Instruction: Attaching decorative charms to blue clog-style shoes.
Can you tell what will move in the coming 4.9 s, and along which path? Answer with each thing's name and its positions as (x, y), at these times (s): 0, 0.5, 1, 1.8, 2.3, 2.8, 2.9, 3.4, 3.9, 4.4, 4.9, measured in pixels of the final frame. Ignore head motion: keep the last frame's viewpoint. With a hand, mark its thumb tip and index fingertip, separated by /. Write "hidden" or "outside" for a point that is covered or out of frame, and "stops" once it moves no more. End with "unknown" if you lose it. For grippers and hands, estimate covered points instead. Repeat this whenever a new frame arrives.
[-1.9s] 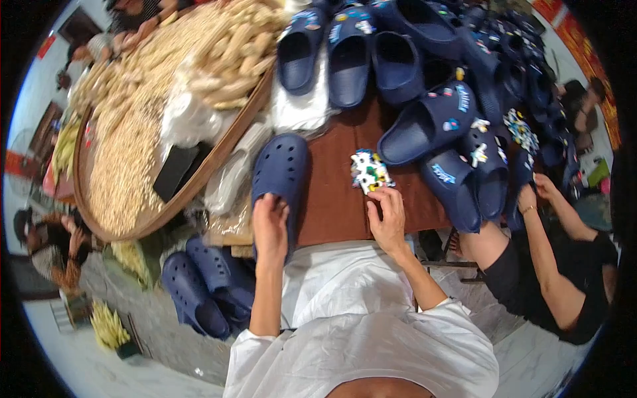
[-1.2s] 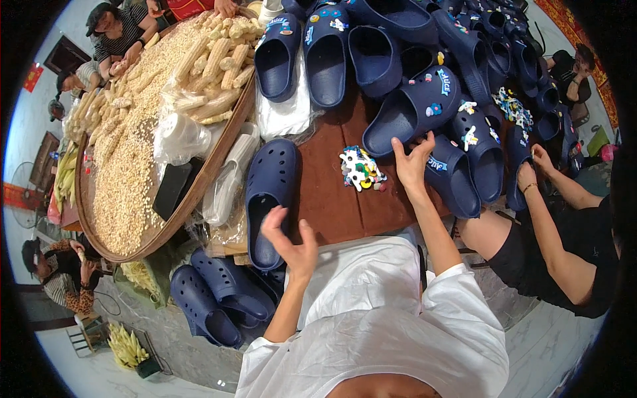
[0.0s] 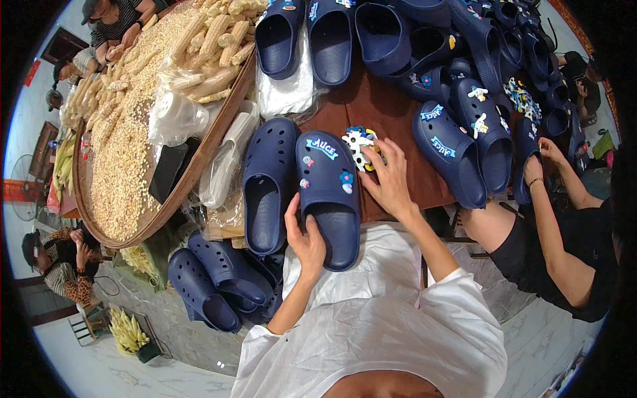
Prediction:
blue flower charm: (346, 178) (343, 190) (351, 179) (354, 175) (359, 172) (364, 159) (364, 159) (364, 159) (364, 159) hidden hidden
pale blue heart charm: (347, 188) (344, 202) (351, 190) (353, 190) (351, 189) (350, 187) (350, 187) (351, 187) hidden hidden hidden
small pink and blue charm: (305, 184) (300, 197) (308, 181) (311, 176) stops
pile of colorful charms: (361, 147) (356, 145) (361, 134) (372, 137) stops
left hand: (310, 217)/(298, 195) (307, 230)/(296, 209) (310, 217)/(301, 194) (346, 188)/(348, 189) (341, 189)/(342, 183) (339, 186)/(337, 180) (338, 189)/(338, 184) (341, 188)/(341, 184) (334, 181)/(336, 169) (336, 186)/(335, 162) (338, 185)/(337, 162)
right hand: (367, 171)/(364, 150) (354, 168)/(345, 155) (355, 146)/(356, 134) (345, 178)/(364, 177) (358, 172)/(364, 170) (353, 177)/(369, 181) (345, 187)/(367, 190) (355, 179)/(364, 181) (369, 150)/(377, 144) (329, 143)/(337, 128) (327, 150)/(331, 135)

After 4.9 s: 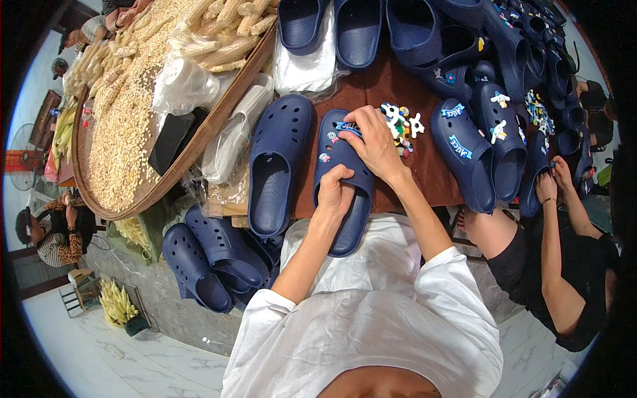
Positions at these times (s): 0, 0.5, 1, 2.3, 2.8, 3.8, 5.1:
navy blue clog: (344, 175) (344, 175) (345, 174) (344, 173) (345, 176) (344, 175) (258, 180)
blue ALICE banner charm: (347, 127) (344, 130) (385, 127) (378, 142) stops
small pink and blue charm: (324, 157) (324, 156) (324, 157) (324, 158) (326, 161) (372, 138) hidden
left hand: (350, 171)/(351, 147) (350, 169)/(349, 146) (336, 155)/(341, 141) (320, 163)/(335, 154) (317, 174)/(328, 165) (311, 166)/(329, 160) (235, 223)/(243, 190)
right hand: (343, 134)/(349, 119) (339, 133)/(350, 126) (385, 133)/(393, 125) (389, 141)/(395, 137) (327, 168)/(326, 153) (376, 136)/(372, 137) (361, 194)/(353, 185)

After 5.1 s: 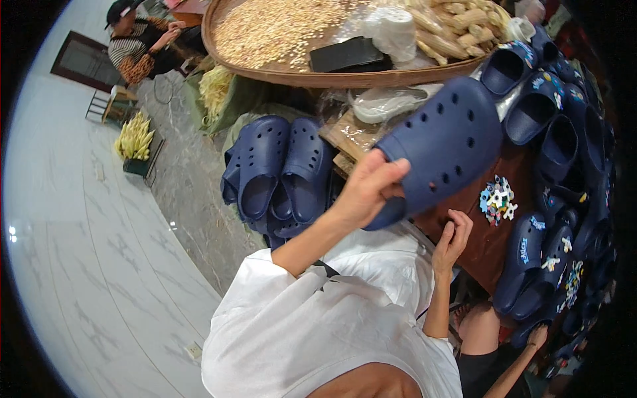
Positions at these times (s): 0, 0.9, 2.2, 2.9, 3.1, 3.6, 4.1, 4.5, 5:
navy blue clog: (417, 152) (417, 152) (417, 152) (417, 152) (417, 152) (417, 152) (426, 163) (443, 186) (429, 189)
navy blue clog: (438, 149) (204, 141) (240, 139) (249, 131) stops
left hand: (404, 160)/(417, 144) (195, 141)/(196, 139) (241, 140)/(242, 136) (252, 132)/(251, 134) (253, 130)/(252, 130) (250, 99)/(258, 95) (412, 195)/(425, 169) (433, 219)/(438, 192) (430, 190)/(436, 187)
right hand: (452, 223)/(451, 213) (443, 216)/(445, 208) (444, 220)/(444, 214) (442, 217)/(443, 211) (443, 218)/(443, 212) (427, 191)/(446, 181) (439, 178)/(457, 162) (442, 213)/(461, 197) (478, 201)/(490, 198)

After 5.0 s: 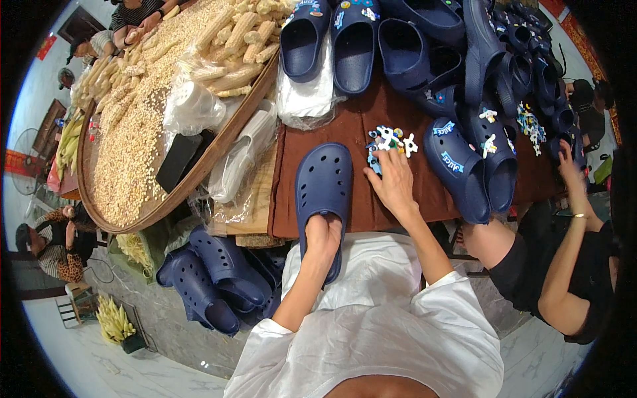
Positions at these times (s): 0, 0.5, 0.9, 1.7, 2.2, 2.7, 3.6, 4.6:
navy blue clog: (322, 199) (323, 201) (316, 213) (320, 223) (321, 215) (324, 209) (323, 204) (324, 210)
blue ALICE banner charm: (373, 162) (374, 156) (341, 171) (359, 191) (338, 180) (337, 172) (331, 163) (337, 169)
white long-eared character charm: hidden hidden hidden hidden hidden hidden (386, 147) (349, 197)
left hand: (321, 202)/(325, 194) (338, 176)/(339, 163) (344, 185)/(344, 172) (336, 205)/(344, 196) (333, 189)/(342, 182) (320, 224)/(321, 206) (333, 206)/(331, 197) (351, 215)/(336, 202)
right hand: (371, 168)/(377, 157) (380, 159)/(383, 155) (349, 174)/(350, 166) (362, 190)/(361, 165) (342, 182)/(348, 158) (366, 160)/(364, 150) (385, 157)/(392, 146) (353, 199)/(352, 186)

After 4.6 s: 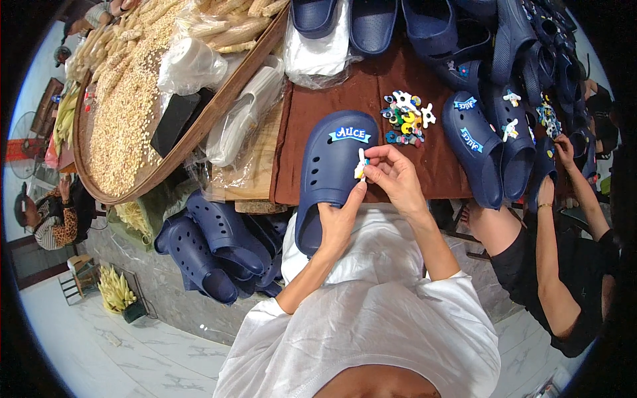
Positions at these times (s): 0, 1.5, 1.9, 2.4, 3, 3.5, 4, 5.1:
navy blue clog: (332, 177) (333, 171) (335, 169) (327, 179) (320, 180) (321, 179) (320, 183) (310, 192)
blue ALICE banner charm: (350, 134) (346, 130) (344, 126) (345, 134) (347, 142) (350, 145) (365, 150) hidden
white long-eared character charm: (361, 165) (352, 160) (356, 157) (373, 186) (349, 177) (350, 179) (361, 184) (364, 206)
yellow heart charm: hidden hidden (417, 128) (363, 145) (393, 158) stops
round yellow ring charm: hidden hidden hidden hidden hidden (406, 125) (396, 130) (346, 177)
left hand: (362, 185)/(346, 170) (314, 174)/(326, 161) (314, 167)/(328, 154) (344, 178)/(342, 163) (304, 175)/(311, 162) (303, 178)/(313, 165) (318, 179)/(326, 167) (342, 186)/(336, 170)
right hand: (366, 168)/(365, 154) (422, 127)/(422, 118) (421, 131)/(425, 129) (373, 155)/(373, 145) (405, 166)/(401, 160) (405, 133)/(412, 125) (398, 136)/(399, 126) (350, 181)/(350, 156)

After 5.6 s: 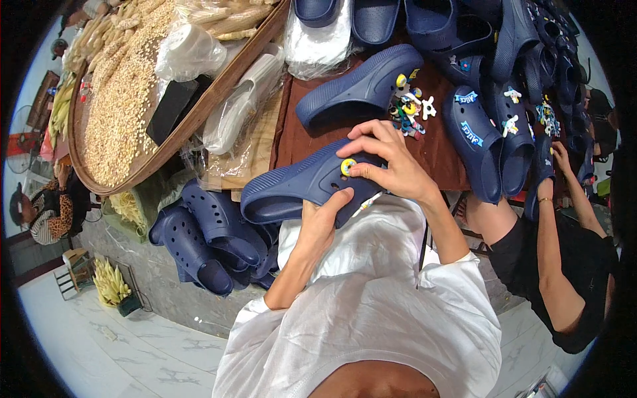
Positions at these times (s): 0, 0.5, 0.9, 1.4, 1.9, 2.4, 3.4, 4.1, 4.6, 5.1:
navy blue clog: (312, 184) (314, 182) (321, 189) (332, 183) (330, 174) (318, 178) (323, 174) (324, 170) stops
blue ALICE banner charm: hidden hidden hidden (381, 171) (381, 164) hidden hidden (381, 167) (381, 157) (383, 145)
white long-eared character charm: (369, 202) (364, 201) (360, 202) (365, 200) (364, 194) (357, 205) hidden (362, 194) (363, 186) (365, 184)
round yellow ring charm: (348, 167) (346, 155) (339, 155) (339, 158) (336, 153) (342, 154) (345, 160) (340, 156) (337, 146) (343, 144)
small red charm: hidden hidden hidden (415, 132) (422, 137) (339, 172) (336, 175) (332, 166) (329, 160) (339, 160)
small gray-white charm: hidden hidden hidden hidden (416, 134) (416, 134) (416, 134) (416, 134) (416, 133) (370, 166)
left hand: (349, 190)/(341, 165) (346, 183)/(339, 161) (332, 177)/(333, 167) (323, 177)/(331, 170) (314, 174)/(327, 165) (320, 178)/(334, 172) (336, 176)/(331, 165) (332, 169)/(325, 158) (304, 172)/(317, 158) (318, 174)/(330, 172)
right hand: (351, 176)/(346, 154) (350, 161)/(348, 147) (337, 162)/(339, 150) (420, 138)/(422, 135) (420, 143)/(426, 136) (342, 181)/(345, 171) (349, 179)/(350, 173) (409, 159)/(407, 151) (416, 139)/(421, 133) (373, 172)/(377, 162)

